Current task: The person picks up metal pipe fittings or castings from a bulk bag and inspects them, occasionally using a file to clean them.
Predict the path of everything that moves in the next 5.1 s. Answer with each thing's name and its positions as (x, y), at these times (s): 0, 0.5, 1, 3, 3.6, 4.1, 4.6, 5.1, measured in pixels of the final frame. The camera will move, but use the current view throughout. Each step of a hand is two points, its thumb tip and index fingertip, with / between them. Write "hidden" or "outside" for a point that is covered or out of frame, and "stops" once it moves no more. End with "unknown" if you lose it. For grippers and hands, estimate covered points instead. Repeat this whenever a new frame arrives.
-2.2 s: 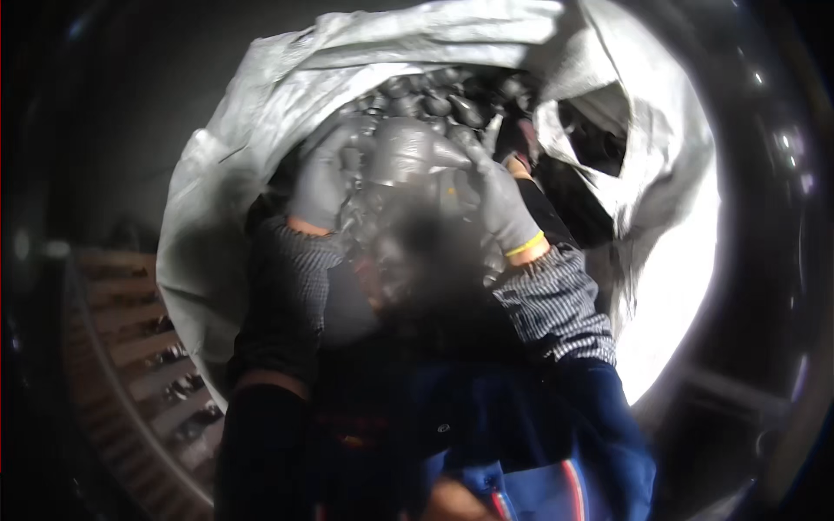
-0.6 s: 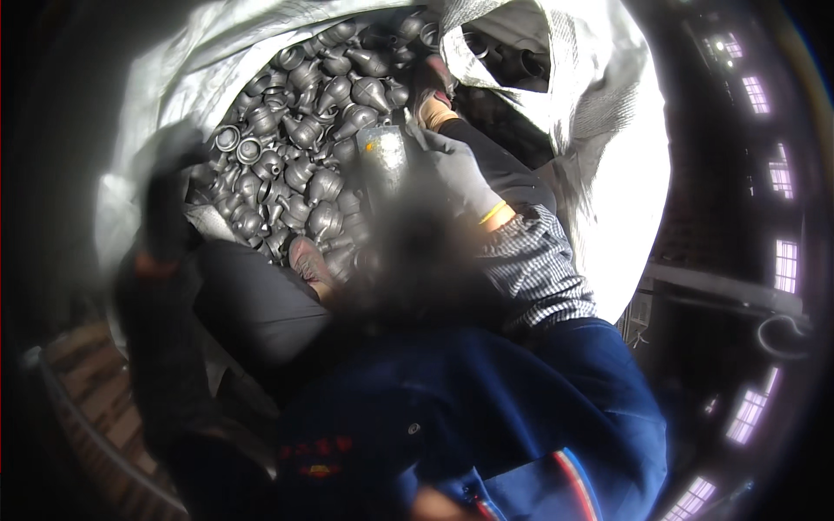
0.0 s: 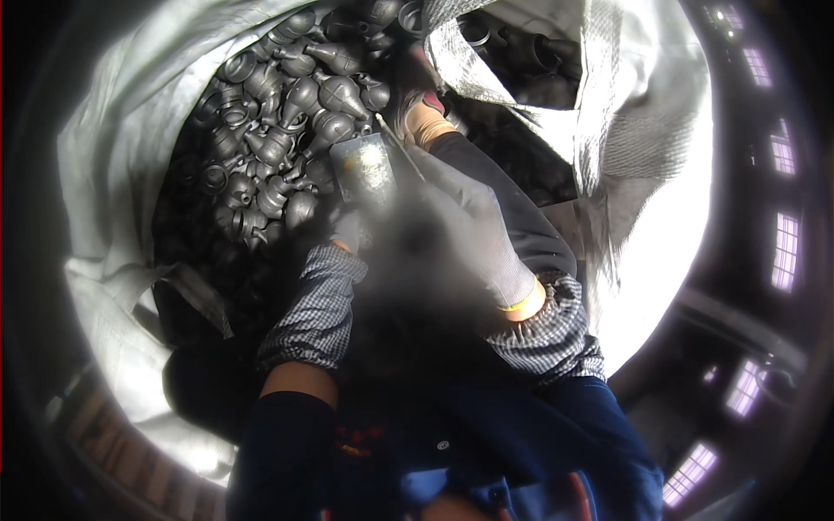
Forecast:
rectangular metal plate with putty: (367, 178) (348, 170) (342, 202) (350, 251) (314, 277) (290, 265) (276, 316) (327, 482)
thin flat metal file: (397, 145) (400, 142) (407, 137) (385, 205) (404, 167) (365, 221) (350, 197) (382, 178)
left hand: (354, 202)/(349, 193) (330, 193)/(335, 169) (297, 240)/(289, 199) (300, 278)/(283, 226) (276, 278)/(254, 217) (267, 275)/(236, 221) (260, 276)/(222, 221) (266, 278)/(242, 215)
right hand: (426, 195)/(411, 158) (425, 179)/(409, 145) (444, 204)/(425, 154) (443, 231)/(419, 185) (457, 220)/(432, 176) (443, 253)/(408, 218) (453, 252)/(419, 216) (452, 226)/(431, 189)

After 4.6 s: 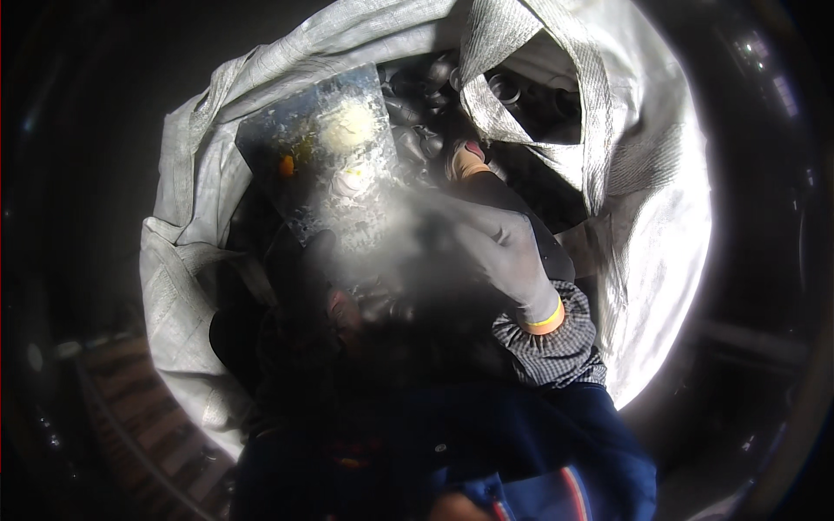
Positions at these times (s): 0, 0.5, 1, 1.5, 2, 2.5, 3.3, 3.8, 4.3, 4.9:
rectangular metal plate with putty: (331, 169) (314, 175) (384, 174) (398, 183) (397, 200) (435, 237) (423, 190) (423, 190) (423, 190) hidden
thin flat metal file: (391, 186) (416, 181) (421, 166) (432, 174) (479, 149) (517, 160) (527, 188) (527, 198) (509, 191) (407, 131)
grey cast metal pipe fitting: hidden hidden hidden hidden hidden hidden hidden hidden (413, 115) (295, 167)
left hand: (319, 240)/(300, 199) (323, 237)/(316, 193) (351, 246)/(353, 208) (361, 248)/(363, 213) (378, 228)/(383, 211) (422, 265)/(424, 257) (398, 122)/(383, 109) (397, 111)/(379, 105) (406, 111)/(400, 109) (278, 166)/(280, 149)
right hand: (462, 236)/(438, 207) (466, 222)/(451, 193) (469, 204)/(454, 168) (466, 209)/(451, 170) (492, 191)/(469, 168) (512, 203)/(493, 177) (517, 227)/(500, 202) (516, 232)/(494, 212) (500, 226)/(482, 207) (393, 196)/(381, 171)

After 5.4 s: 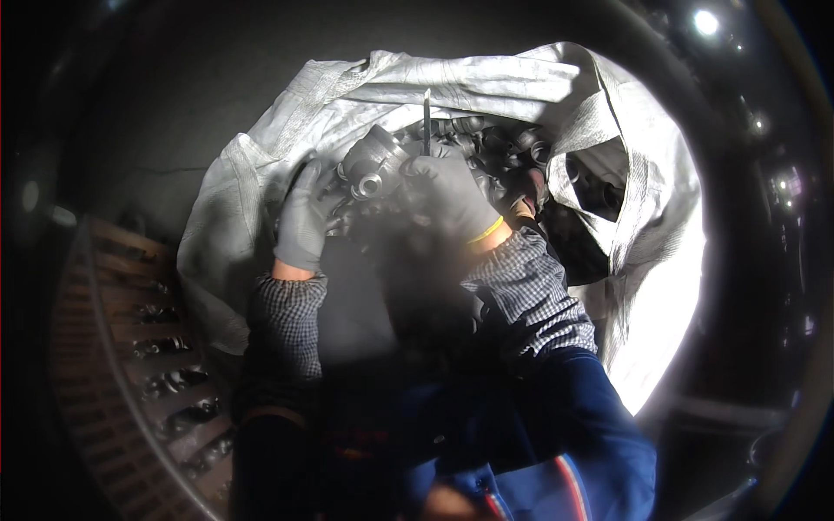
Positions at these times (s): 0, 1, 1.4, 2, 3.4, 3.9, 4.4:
thin flat metal file: (427, 125) (445, 151) (451, 157) (460, 151) (436, 159) (452, 154) (448, 156)
left hand: (326, 165)/(341, 152) (346, 151)/(348, 120) (338, 155)/(340, 119) (341, 146)/(343, 125) (337, 160)/(340, 135) (338, 146)/(344, 138) (331, 157)/(336, 158)
right hand: (409, 173)/(401, 168) (419, 184)/(410, 175) (434, 174)/(421, 183) (444, 168)/(428, 176) (433, 187)/(423, 155) (432, 176)/(422, 192) (437, 174)/(418, 201)

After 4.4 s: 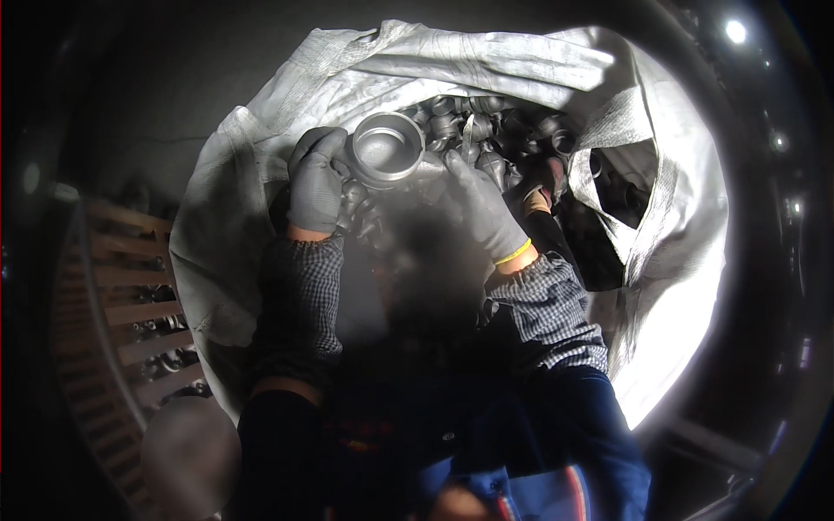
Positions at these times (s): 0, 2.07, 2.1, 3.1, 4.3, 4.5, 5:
thin flat metal file: (467, 141) (511, 177) (511, 176) (507, 135) (464, 136) (478, 137) (483, 140)
grey cast metal pipe fitting: hidden hidden hidden (414, 139) (388, 137) (399, 138) (406, 133)
left hand: (333, 134)/(340, 135) (436, 127)/(441, 123) (434, 127)/(438, 123) (349, 117)/(360, 106) (349, 115)/(362, 108) (358, 114)/(373, 109) (361, 111)/(371, 98)
right hand: (453, 161)/(429, 188) (492, 192)/(481, 181) (492, 192)/(481, 181) (467, 160)/(457, 153) (436, 171)/(434, 153) (446, 168)/(439, 160) (456, 166)/(446, 154)

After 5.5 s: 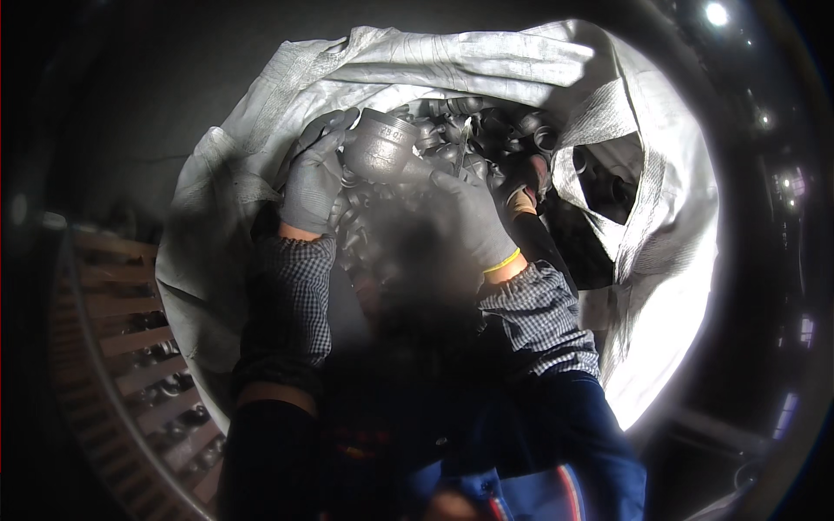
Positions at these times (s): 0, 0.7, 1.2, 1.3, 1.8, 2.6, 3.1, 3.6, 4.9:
thin flat metal file: (463, 146) (491, 132) (451, 135) (436, 163) (397, 186) (400, 186) (399, 190) (403, 198) (387, 198)
grey cast metal pipe fitting: (383, 147) (397, 166) (383, 175) (372, 167) (369, 162) (371, 165) (371, 165) (372, 164) (395, 170)
left hand: (340, 133)/(344, 115) (349, 145)/(361, 121) (365, 152)/(375, 156) (354, 146)/(367, 152) (350, 141)/(361, 146) (352, 141)/(363, 141) (356, 141)/(365, 148) (353, 141)/(362, 143) (363, 160)/(386, 166)
right hand: (437, 174)/(424, 165) (461, 163)/(446, 159) (442, 166)/(440, 145) (440, 185)/(440, 152) (426, 212)/(415, 183) (426, 209)/(414, 184) (426, 211)/(414, 191) (428, 212)/(413, 195) (407, 212)/(394, 175)

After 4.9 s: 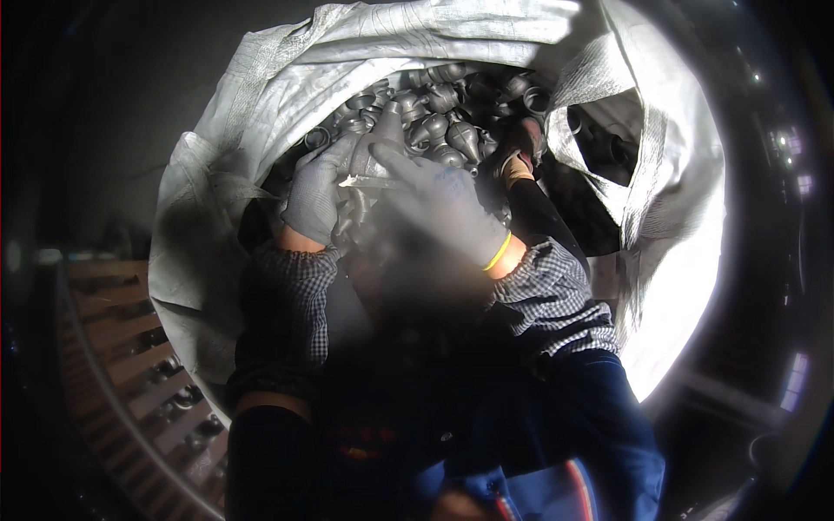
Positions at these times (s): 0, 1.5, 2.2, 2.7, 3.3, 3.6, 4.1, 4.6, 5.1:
thin flat metal file: (371, 182) (481, 108) (488, 106) (476, 108) (455, 114) (433, 118) (414, 156) (444, 145) (468, 158)
grey cast metal pipe fitting: (378, 150) (400, 145) (400, 140) (394, 142) (382, 146) (364, 158) (81, 385) hidden hidden
left hand: (342, 144)/(368, 146) (392, 150)/(383, 131) (376, 153)/(368, 114) (336, 134)/(344, 119) (324, 123)/(336, 130) (305, 143)/(316, 140) (91, 420)/(84, 404) (94, 262)/(93, 245) (376, 100)/(382, 100)
right hand: (395, 194)/(376, 156) (443, 125)/(434, 127) (448, 129)/(449, 139) (450, 130)/(435, 143) (442, 132)/(425, 153) (430, 138)/(409, 173) (408, 195)/(411, 195) (447, 183)/(434, 190) (457, 183)/(437, 192)

